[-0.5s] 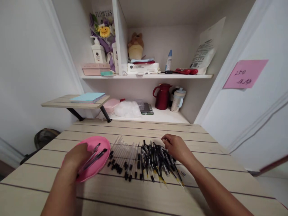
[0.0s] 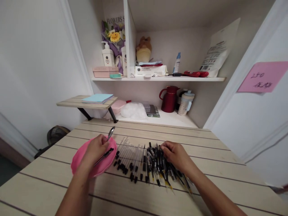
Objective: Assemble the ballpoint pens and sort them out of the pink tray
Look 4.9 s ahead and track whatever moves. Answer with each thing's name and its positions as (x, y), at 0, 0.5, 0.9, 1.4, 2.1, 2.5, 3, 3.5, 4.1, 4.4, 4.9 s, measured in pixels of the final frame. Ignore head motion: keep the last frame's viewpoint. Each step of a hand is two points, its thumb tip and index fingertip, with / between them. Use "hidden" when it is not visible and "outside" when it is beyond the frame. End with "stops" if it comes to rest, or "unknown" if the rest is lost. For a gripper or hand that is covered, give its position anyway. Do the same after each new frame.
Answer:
clear pen with black ends: (104, 143) (139, 170) (143, 165) (146, 165) (145, 169) (144, 169) (144, 169) (143, 168) (141, 164) (142, 165) (146, 164)
clear and black pen cap: (111, 132) (175, 137) (162, 148) hidden hidden hidden hidden hidden hidden hidden hidden
black ink refill: hidden hidden hidden hidden hidden hidden (156, 157) (159, 153) (175, 152) (162, 158) hidden
left hand: (110, 145)/(109, 147) (149, 163)/(148, 166) (148, 161)/(150, 159) (153, 164)/(153, 161) (150, 162)/(154, 164) (151, 161)/(156, 163) (150, 163)/(156, 165) (147, 163)/(154, 167) (147, 158)/(149, 160) (151, 160)/(150, 160) (154, 162)/(154, 165)
right hand: (162, 147)/(161, 152) (174, 135)/(173, 140) (160, 152)/(161, 149) (154, 151)/(159, 156) (158, 155)/(157, 154) (158, 153)/(157, 153) (159, 157)/(156, 153) (165, 150)/(163, 147) (175, 135)/(176, 137) (161, 149)/(164, 153) (156, 153)/(157, 153)

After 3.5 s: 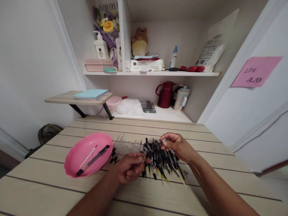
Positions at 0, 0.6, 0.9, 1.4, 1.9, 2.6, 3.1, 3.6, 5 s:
clear pen with black ends: (95, 158) (95, 158) (95, 158) (95, 158) (95, 158) (96, 158) (127, 150) (143, 160) (139, 159)
black ink refill: (155, 148) (170, 146) (158, 153) hidden hidden hidden hidden hidden hidden
left hand: (143, 159)/(150, 162) (144, 154)/(145, 155) (147, 155)/(146, 155) (150, 157)/(150, 160) (145, 155)/(144, 158) (98, 152)/(96, 155) (129, 149)/(127, 148) (146, 158)/(144, 158) (139, 157)/(138, 159)
right hand: (161, 145)/(159, 142) (171, 130)/(172, 132) (157, 144)/(160, 148) (152, 149)/(153, 149) (158, 148)/(156, 146) (159, 145)/(158, 146) (152, 146)/(151, 147) (157, 141)/(156, 142) (161, 138)/(160, 135)

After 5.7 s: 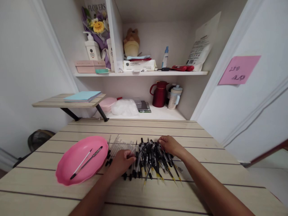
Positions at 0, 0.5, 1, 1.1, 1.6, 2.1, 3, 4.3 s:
small black pen end plug: hidden hidden hidden hidden hidden (129, 130) (121, 130) hidden
bunch of clear pen barrels: (121, 150) (121, 150) (121, 150) (121, 150) (125, 158) (119, 156) stops
left hand: (135, 159)/(131, 162) (136, 160)/(136, 163) (132, 159)/(131, 160) (131, 158)/(131, 160) (125, 149)/(126, 144) (97, 145)/(97, 140) (91, 157)/(93, 159) (92, 156)/(92, 155)
right hand: (159, 142)/(159, 147) (156, 144)/(155, 145) (156, 145)/(157, 146) (156, 144)/(156, 146) (154, 146)/(151, 147) (155, 142)/(152, 144) (121, 129)/(121, 127) (144, 149)/(140, 150)

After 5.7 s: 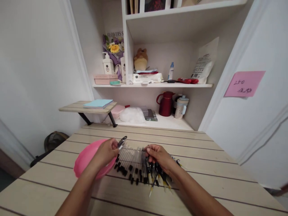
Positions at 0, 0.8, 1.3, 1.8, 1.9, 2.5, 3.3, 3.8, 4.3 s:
clear pen with black ends: (115, 149) (138, 169) (138, 173) (143, 177) (146, 177) (152, 180) (153, 183) (150, 185) (149, 186)
clear and black pen cap: (122, 141) (162, 138) (180, 153) hidden hidden hidden hidden hidden hidden
black ink refill: hidden hidden hidden hidden hidden hidden (161, 170) (185, 152) (175, 165)
left hand: (118, 152)/(117, 150) (146, 167)/(144, 164) (146, 166)/(146, 165) (153, 171)/(150, 168) (155, 172)/(152, 168) (158, 170)/(159, 175) (161, 170)/(162, 179) (157, 170)/(161, 183) (157, 170)/(161, 181)
right hand: (147, 149)/(145, 150) (164, 135)/(162, 139) (177, 151)/(177, 154) (177, 159)/(182, 164) (169, 156)/(172, 163) (162, 159)/(161, 164) (167, 158)/(164, 161) (194, 145)/(193, 145) (172, 159)/(169, 162)

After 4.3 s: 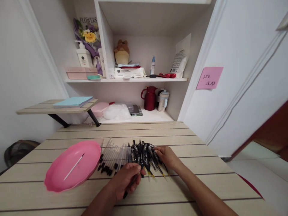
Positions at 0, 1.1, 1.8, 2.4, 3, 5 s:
clear pen with black ends: (134, 181) (136, 179) (137, 179) (135, 180) (121, 165) hidden
bunch of clear pen barrels: (114, 157) (114, 157) (114, 157) (114, 157) (114, 157) (120, 163)
left hand: (141, 164)/(144, 174) (142, 165)/(147, 171) (144, 169)/(147, 171) (145, 172)/(142, 174) (125, 155)/(123, 160) (118, 155)/(113, 149)
right hand: (155, 151)/(152, 154) (157, 155)/(158, 156) (159, 145)/(158, 145) (153, 153)/(154, 152) (158, 154)/(156, 154) (167, 143)/(164, 143)

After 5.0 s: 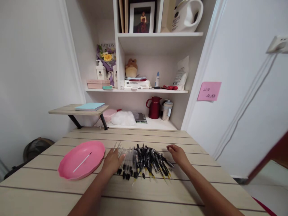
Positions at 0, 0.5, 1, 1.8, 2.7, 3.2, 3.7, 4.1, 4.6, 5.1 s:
right hand: (170, 149)/(166, 149) (165, 158)/(162, 158) (162, 151)/(158, 149) unknown

